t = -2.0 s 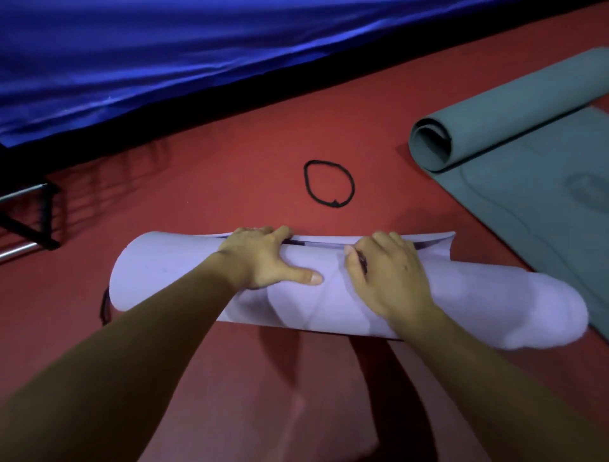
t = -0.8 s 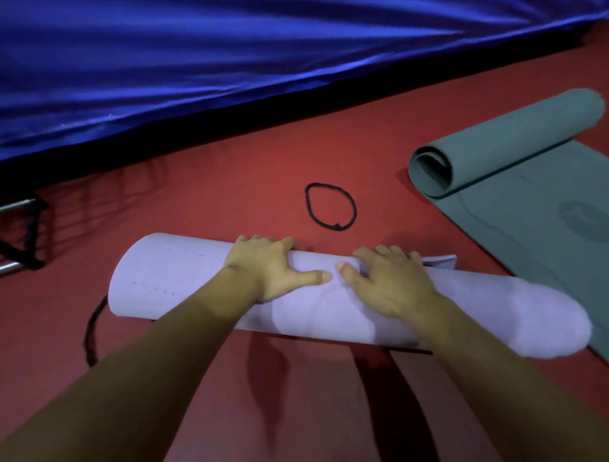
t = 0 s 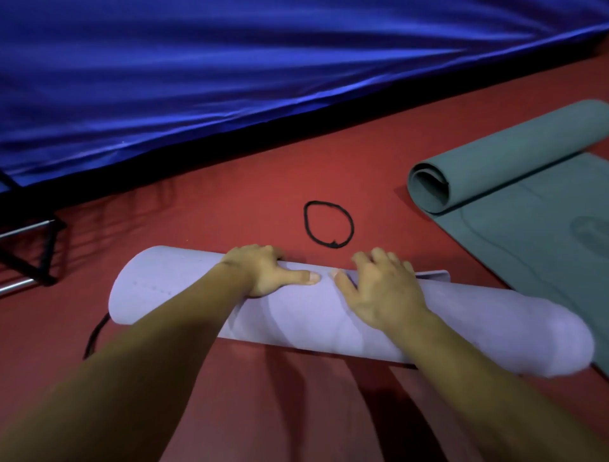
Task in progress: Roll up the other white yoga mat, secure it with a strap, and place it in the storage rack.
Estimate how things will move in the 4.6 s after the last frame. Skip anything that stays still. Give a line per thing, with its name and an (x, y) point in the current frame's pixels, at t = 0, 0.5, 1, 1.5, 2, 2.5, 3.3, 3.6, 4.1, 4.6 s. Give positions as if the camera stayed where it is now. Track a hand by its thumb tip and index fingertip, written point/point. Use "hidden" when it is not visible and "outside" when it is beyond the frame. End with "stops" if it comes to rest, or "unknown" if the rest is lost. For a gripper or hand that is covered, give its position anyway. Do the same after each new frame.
pale lavender-white yoga mat: (343, 314) (337, 302) (331, 309) (322, 308) (364, 218) (214, 81) outside (25, 63) (88, 102) (108, 91)
left hand: (320, 275)/(290, 275) (329, 270)/(315, 261) (390, 300)/(376, 263) (450, 300)/(406, 270) (440, 157)/(396, 162) unknown
right hand: (335, 271)/(357, 274) (344, 263)/(357, 268) (425, 312)/(437, 311) (476, 314)/(461, 317) (448, 186)/(452, 188) outside unknown

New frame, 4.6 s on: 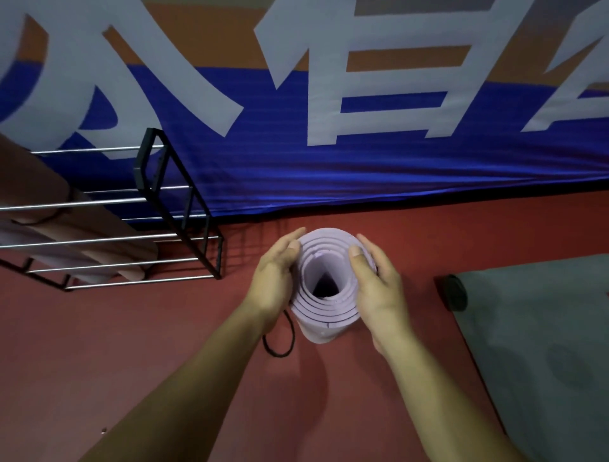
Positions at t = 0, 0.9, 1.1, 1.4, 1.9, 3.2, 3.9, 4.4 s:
pale lavender-white yoga mat: (326, 295) (327, 283) (318, 258) (297, 203) (293, 200) (283, 197) (292, 221) (292, 221)
left hand: (297, 246)/(308, 234) (309, 219)/(317, 227) (288, 182)/(300, 190) (254, 113)/(266, 117) (263, 113)/(266, 103) (244, 140)/(235, 124) (268, 320)/(258, 315) (266, 316)/(260, 320)
right hand: (353, 248)/(354, 233) (358, 226)/(352, 218) (340, 185)/(334, 179) (303, 113)/(300, 109) (297, 119)/(305, 109) (284, 138)/(295, 123) (291, 317)/(298, 313) (290, 320)/(291, 327)

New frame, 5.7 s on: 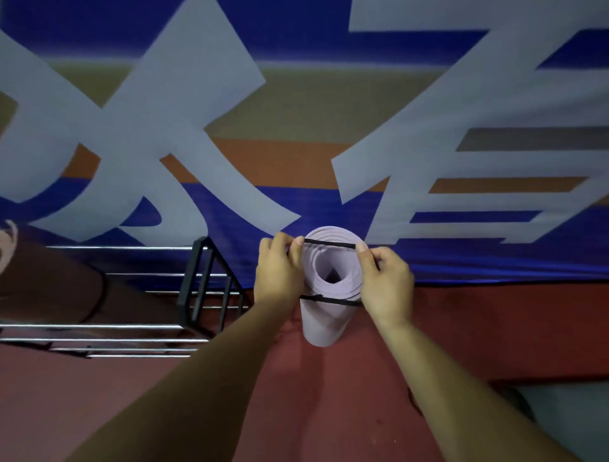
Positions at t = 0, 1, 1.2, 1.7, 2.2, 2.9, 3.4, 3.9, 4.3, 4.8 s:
pale lavender-white yoga mat: (329, 291) (329, 291) (329, 291) (329, 291) (329, 291) (329, 291) (331, 271) (330, 263) (327, 261) (330, 258)
black elastic loop strap: (331, 272) (330, 277) (329, 269) (329, 260) (331, 287) (333, 296) (332, 301) (333, 302) (332, 320) (333, 319)
left hand: (298, 237)/(297, 249) (296, 226)/(296, 245) (302, 220)/(301, 237) (314, 215)/(309, 229) (310, 227)/(305, 237) (310, 273)/(293, 247) (334, 283)/(313, 249) (335, 289)/(314, 237) (338, 308)/(319, 253) (338, 305)/(317, 250)
right hand: (363, 245)/(366, 267) (374, 236)/(377, 257) (364, 230)/(369, 250) (360, 224)/(360, 238) (365, 233)/(363, 246) (353, 292)/(373, 263) (333, 293)/(359, 251) (331, 288)/(354, 242) (330, 305)/(358, 250) (333, 303)/(356, 250)

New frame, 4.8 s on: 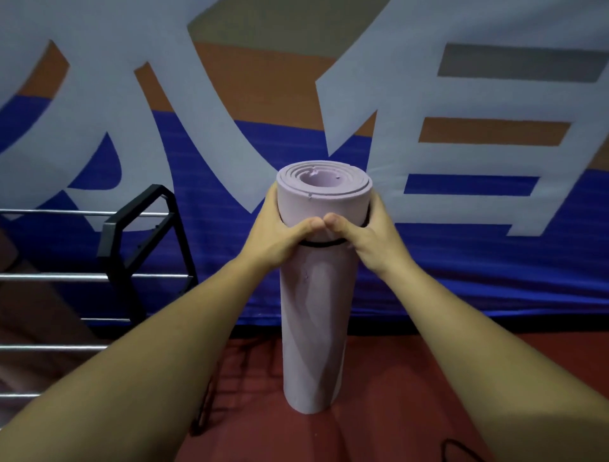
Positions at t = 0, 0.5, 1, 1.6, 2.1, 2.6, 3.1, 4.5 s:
black elastic loop strap: (324, 242) (324, 254) (320, 272) (319, 284) (318, 294) (318, 301) (320, 303) hidden
left hand: (329, 218)/(302, 181) (331, 235)/(302, 191) (324, 263)/(302, 219) (320, 272)/(296, 226) (322, 270)/(296, 232) (313, 272)/(296, 246) (322, 226)/(296, 202) unknown
right hand: (323, 216)/(348, 180) (326, 228)/(359, 187) (323, 258)/(356, 221) (323, 265)/(357, 225) (321, 280)/(356, 235) (319, 281)/(349, 241) (338, 225)/(344, 216) unknown

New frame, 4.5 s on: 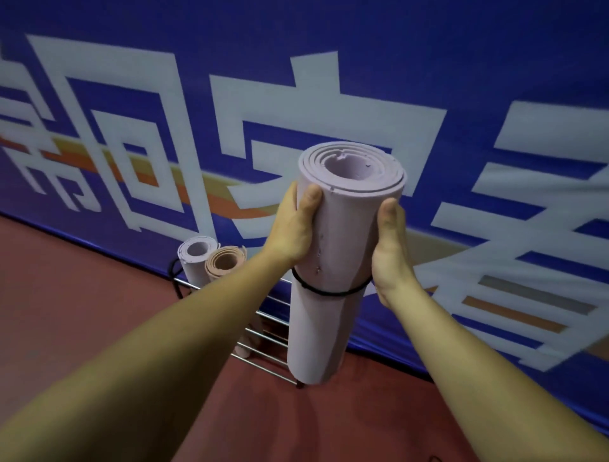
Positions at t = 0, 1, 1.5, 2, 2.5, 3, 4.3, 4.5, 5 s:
pale lavender-white yoga mat: (333, 271) (291, 235) (284, 231) (279, 237) (274, 233) (273, 232) (282, 260) (282, 274) (280, 298)
black elastic loop strap: (331, 291) (255, 231) (248, 224) (235, 232) (234, 228) (236, 228) (254, 260) (256, 278) (258, 306)
left hand: (323, 177)/(322, 175) (223, 143)/(257, 155) (213, 142)/(245, 149) (197, 146)/(233, 154) (189, 141)/(225, 147) (205, 144)/(226, 142) (239, 195)/(248, 177) (247, 225)/(250, 202) (248, 258)/(250, 233)
right hand: (387, 200)/(376, 189) (282, 162)/(287, 164) (269, 158)/(278, 163) (251, 158)/(265, 162) (249, 156)/(264, 161) (225, 164)/(263, 157) (243, 200)/(278, 199) (262, 209)/(275, 221) (270, 247)/(275, 241)

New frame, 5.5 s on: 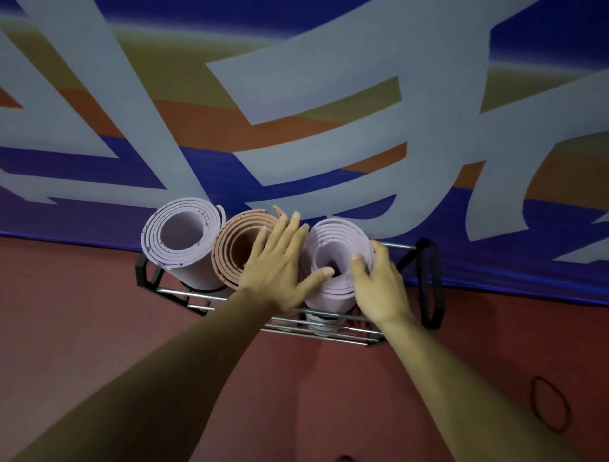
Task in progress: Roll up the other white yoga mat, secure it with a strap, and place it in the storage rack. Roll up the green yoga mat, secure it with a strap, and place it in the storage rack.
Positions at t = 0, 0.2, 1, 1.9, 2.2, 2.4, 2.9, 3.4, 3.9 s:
pale lavender-white yoga mat: (332, 281) (332, 280) (336, 282) (317, 272) (317, 272) (317, 272) (317, 272) hidden hidden
left hand: (330, 269)/(304, 220) (319, 262)/(296, 219) (315, 271)/(308, 230) (369, 262)/(354, 226) (460, 308)/(434, 259) outside/(568, 333) unknown
right hand: (358, 252)/(369, 236) (344, 241)/(364, 220) (351, 250)/(369, 228) (381, 251)/(390, 225) (469, 303)/(483, 266) (602, 408)/outside unknown

